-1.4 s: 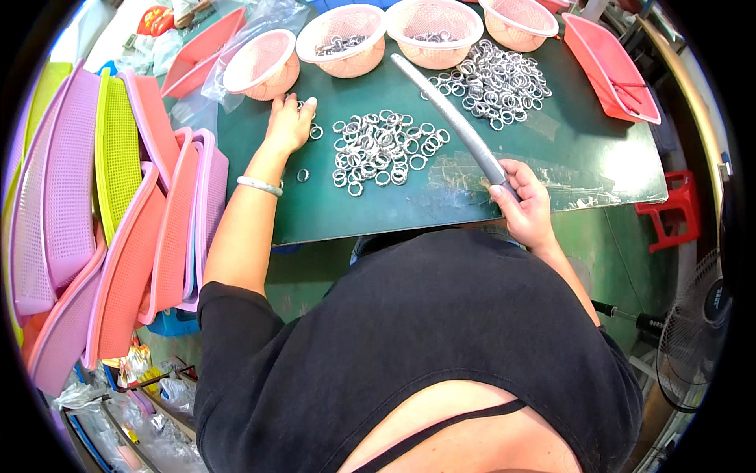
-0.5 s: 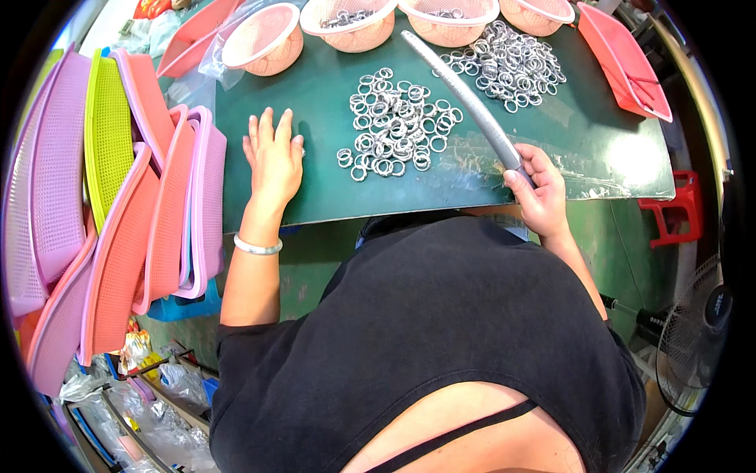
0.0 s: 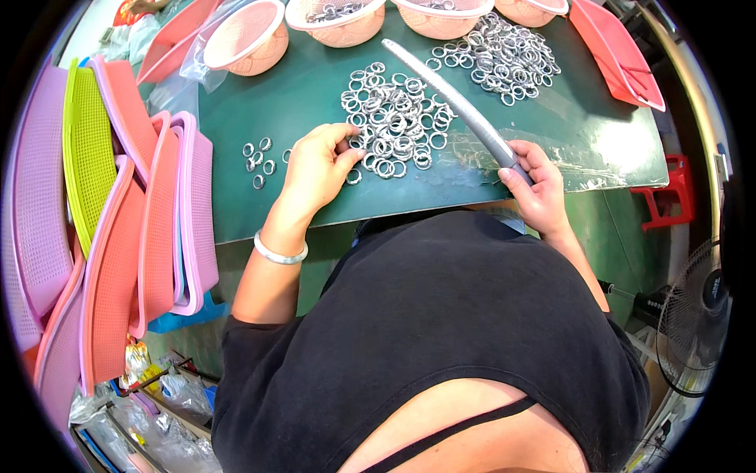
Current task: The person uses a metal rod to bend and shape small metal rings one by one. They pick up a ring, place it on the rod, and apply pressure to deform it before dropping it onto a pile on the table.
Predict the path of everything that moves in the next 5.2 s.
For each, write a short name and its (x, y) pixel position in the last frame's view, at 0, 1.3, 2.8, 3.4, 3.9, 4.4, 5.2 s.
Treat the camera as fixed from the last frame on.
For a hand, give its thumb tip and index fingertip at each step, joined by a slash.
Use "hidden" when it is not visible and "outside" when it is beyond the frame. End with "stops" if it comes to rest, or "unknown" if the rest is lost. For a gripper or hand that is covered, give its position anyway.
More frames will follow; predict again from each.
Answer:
tapered metal rod: (463, 106) (456, 123) (438, 110) (460, 94) (461, 97) (447, 105) (448, 106)
silver ring: (356, 142) (386, 61) (416, 89) hidden hidden hidden hidden
silver ring: hidden hidden hidden hidden hidden (366, 36) (383, 40)
left hand: (359, 156)/(356, 135) (379, 69)/(378, 51) (409, 90)/(415, 75) outside (381, 65)/(377, 61) (362, 44)/(360, 34) (370, 45)/(373, 24)

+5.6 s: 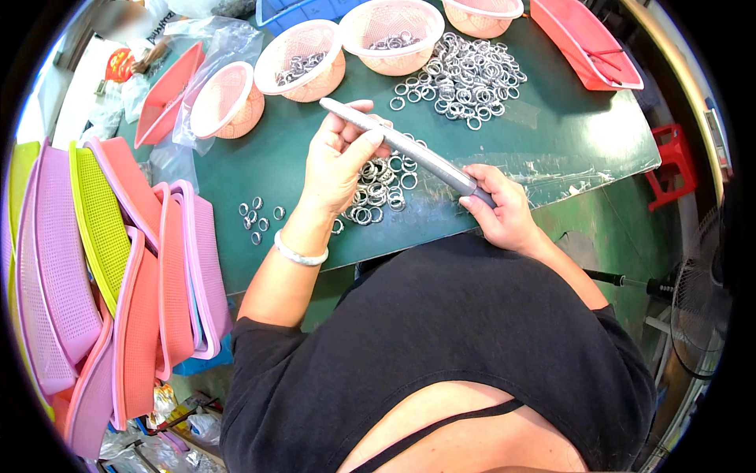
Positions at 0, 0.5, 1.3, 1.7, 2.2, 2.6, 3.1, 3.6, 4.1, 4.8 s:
tapered metal rod: (410, 148) (407, 150) (415, 145) (420, 138) (423, 134) (429, 128) (426, 129) (414, 143) (416, 143) (411, 154)
silver ring: (383, 132) (374, 135) (301, 102) (306, 108) (314, 107) hidden hidden hidden hidden hidden
silver ring: hidden hidden hidden hidden hidden hidden (348, 100) (326, 91) (351, 103) (375, 135)
left hand: (375, 134)/(368, 105) (363, 151)/(376, 124) (319, 109)/(303, 94) (322, 115)/(307, 105) (330, 108)/(316, 109) (282, 61)/(270, 58) (348, 103)/(348, 104) (320, 91)/(322, 80) (340, 102)/(344, 92) (367, 127)/(357, 104)

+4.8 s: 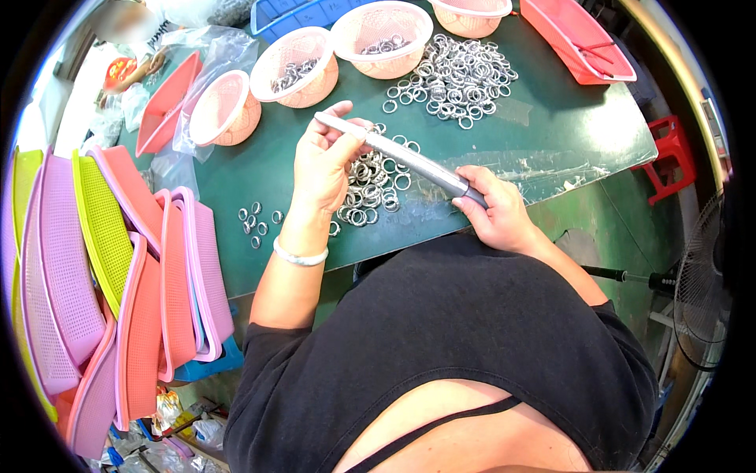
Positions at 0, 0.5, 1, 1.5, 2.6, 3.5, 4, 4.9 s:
tapered metal rod: (404, 155) (402, 158) (400, 159) (400, 135) (444, 125) (443, 143) (434, 150) (417, 152)
silver ring: (367, 137) (372, 141) (377, 149) (374, 120) (272, 85) hidden hidden hidden
silver ring: hidden hidden hidden hidden hidden (361, 117) (353, 104) (383, 136)
left hand: (359, 130)/(349, 108) (366, 147)/(356, 106) (378, 161)/(358, 112) (367, 120)/(342, 81) (281, 83)/(276, 68) (354, 113)/(355, 113) (344, 108)/(344, 95) (383, 149)/(374, 99)
right hand: (460, 200)/(461, 173) (458, 205)/(460, 177) (464, 205)/(465, 177) (463, 194)/(462, 166) (494, 189)/(496, 163) (489, 196)/(490, 174) (484, 202)/(484, 178) (478, 203)/(481, 174)

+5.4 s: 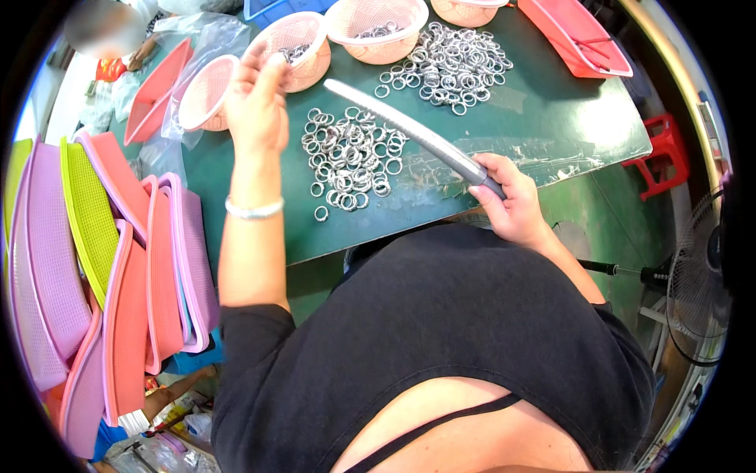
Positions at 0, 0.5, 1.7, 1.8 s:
silver ring: hidden (353, 112) (377, 119) (389, 129)
left hand: (276, 60)/(268, 44) (348, 110)/(339, 112) (374, 132)/(370, 82) (381, 138)/(379, 87)

